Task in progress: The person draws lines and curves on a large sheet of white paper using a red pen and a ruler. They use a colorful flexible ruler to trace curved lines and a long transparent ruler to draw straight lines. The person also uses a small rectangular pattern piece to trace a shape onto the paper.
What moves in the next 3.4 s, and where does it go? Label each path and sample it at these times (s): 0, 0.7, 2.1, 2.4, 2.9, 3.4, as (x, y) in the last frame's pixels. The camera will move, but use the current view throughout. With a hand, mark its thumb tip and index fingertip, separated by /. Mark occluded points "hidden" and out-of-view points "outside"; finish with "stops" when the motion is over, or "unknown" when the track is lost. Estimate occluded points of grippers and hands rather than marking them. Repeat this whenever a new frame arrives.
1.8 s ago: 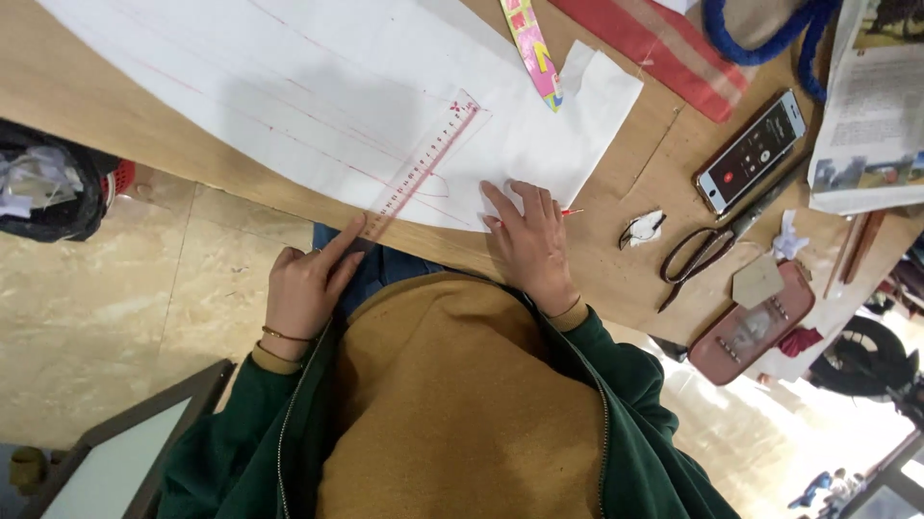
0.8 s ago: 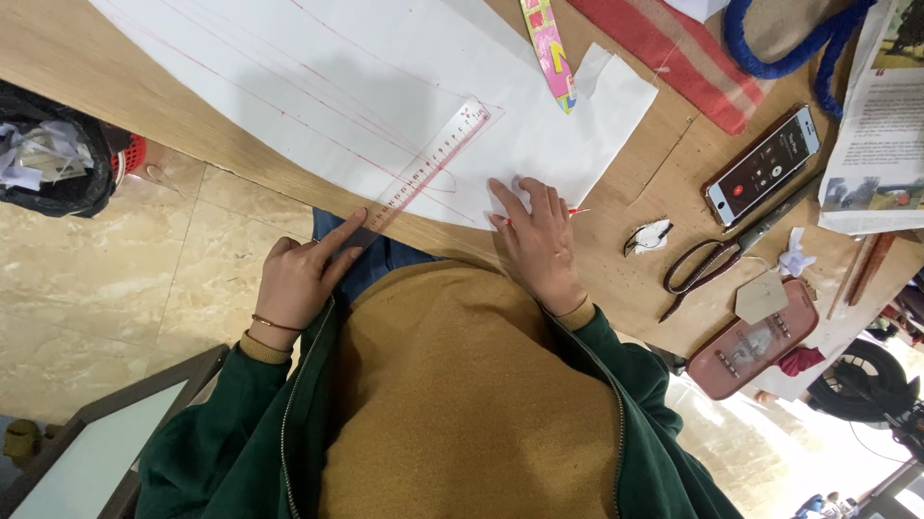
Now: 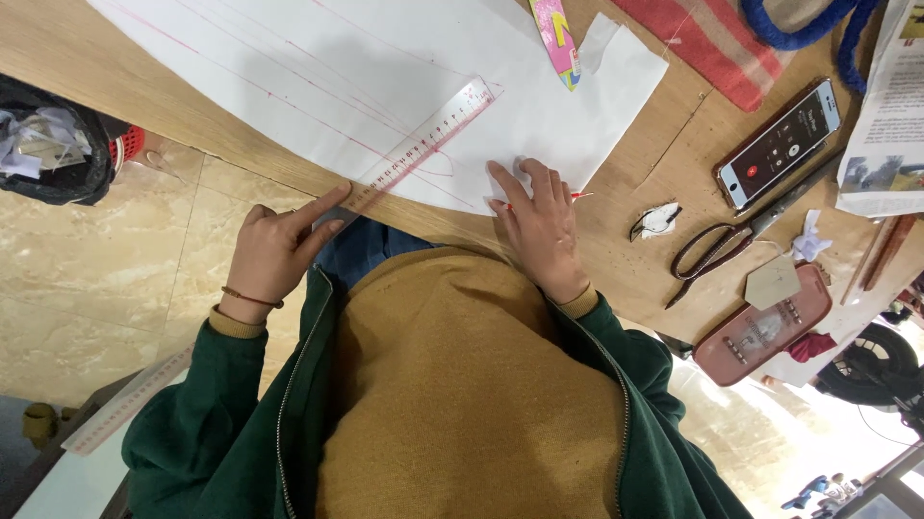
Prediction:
long transparent ruler: (364, 199) (365, 201) (363, 206) (363, 204) (364, 202) (200, 253)
red pen: (577, 196) (577, 196) (538, 121) (535, 118) (530, 115) (442, 190)
left hand: (338, 226)/(344, 190) (341, 228)/(347, 192) (341, 233)/(350, 198) (340, 233)/(348, 198) (341, 233)/(348, 197) (342, 232)/(361, 197)
right hand: (491, 198)/(490, 164) (491, 198)/(488, 164) (540, 107)/(534, 114) (531, 105)/(530, 112) (526, 101)/(529, 110) (393, 225)/(431, 216)

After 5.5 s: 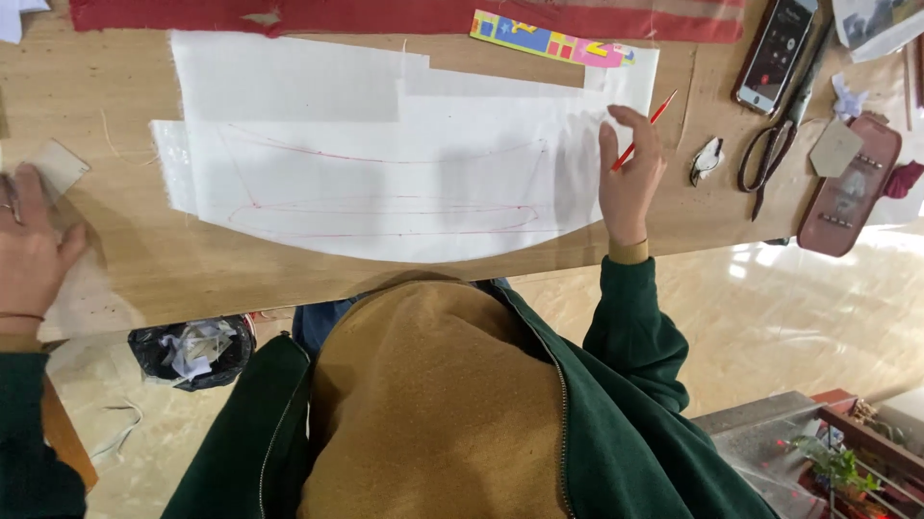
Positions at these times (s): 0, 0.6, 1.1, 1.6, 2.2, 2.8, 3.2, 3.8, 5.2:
red pen: (644, 131) (601, 159) (559, 161) (517, 171) (552, 191) (549, 191) stops
printed paper pattern piece: hidden (35, 188) outside (78, 326) (461, 190) (457, 179) stops
right hand: (608, 123)/(609, 111) (569, 157)/(569, 142) (529, 164)/(527, 150) (483, 177)/(475, 163) (507, 189)/(537, 205) (500, 190)/(525, 195) (500, 191)/(523, 195) (501, 189)/(522, 190) (505, 187)/(520, 185)

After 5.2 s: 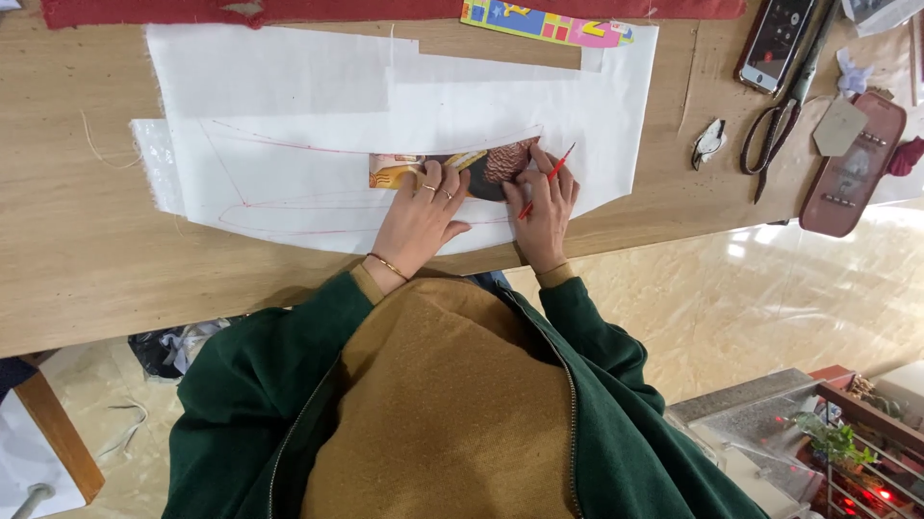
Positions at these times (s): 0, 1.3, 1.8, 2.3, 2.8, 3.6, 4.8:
red pen: (546, 182) (537, 142) (566, 133) (565, 133) (603, 141) hidden (312, 209)
printed paper pattern piece: (455, 169) (450, 173) (453, 171) (452, 171) (461, 171) outside outside
left hand: (468, 218)/(464, 172) (467, 225)/(467, 175) (482, 213)/(492, 164) (481, 211)/(491, 164) (433, 196)/(411, 149) (51, 236)/outside (311, 225)/(335, 238)
right hand: (506, 181)/(521, 178) (511, 141)/(518, 145) (549, 129)/(556, 137) (551, 127)/(559, 134) (637, 130)/(593, 138) (489, 200)/(479, 190) (304, 276)/(297, 268)

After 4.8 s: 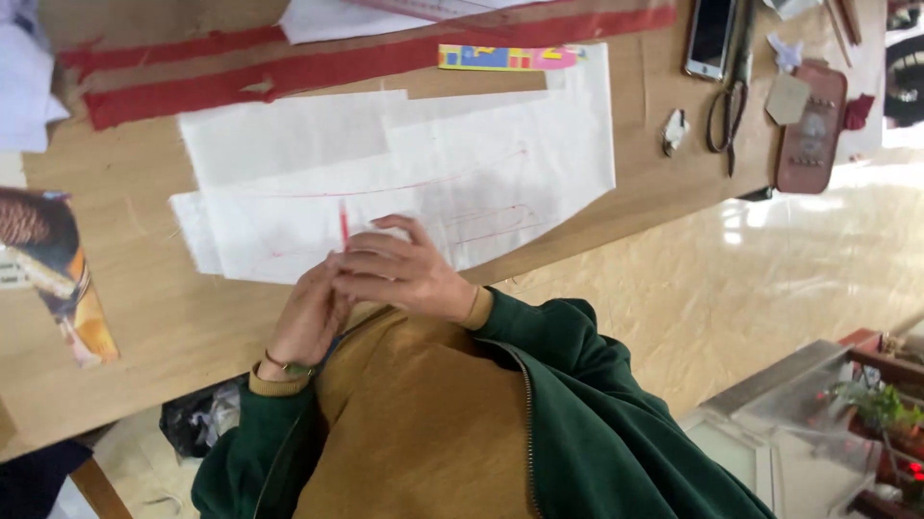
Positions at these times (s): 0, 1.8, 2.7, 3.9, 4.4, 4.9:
red pen: (345, 231) (333, 290) (290, 346) (254, 359) hidden hidden
left hand: (340, 253)/(362, 263) (57, 488)/(45, 481) (175, 401)/(177, 391) (206, 374)/(202, 358) unknown
right hand: (346, 290)/(339, 285) (328, 271)/(321, 294) (290, 354)/(277, 349) (288, 372)/(261, 343) (361, 310)/(342, 281) (513, 174)/(524, 146)

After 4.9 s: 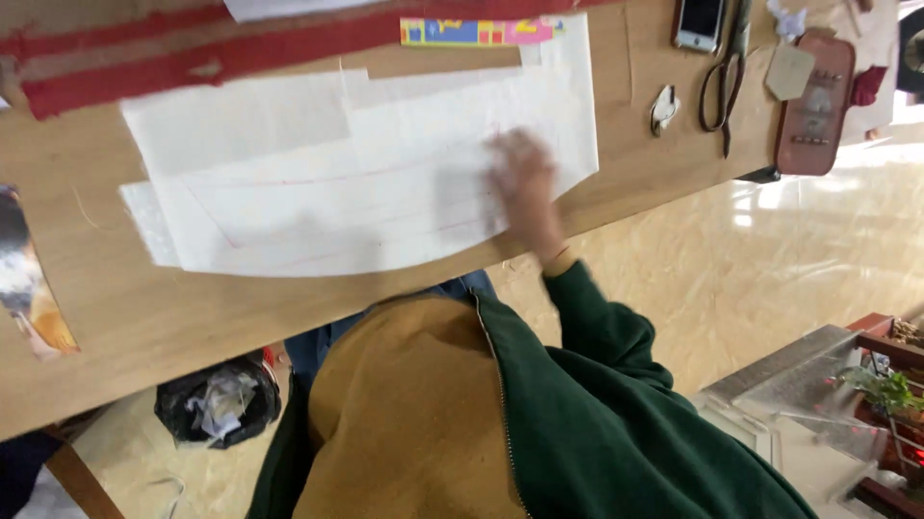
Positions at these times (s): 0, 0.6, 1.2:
left hand: (83, 356)/(61, 351) (408, 278)/(403, 250) (422, 271)/(414, 254)
right hand: (488, 167)/(498, 136) (548, 150)/(556, 117) (702, 124)/(731, 100)

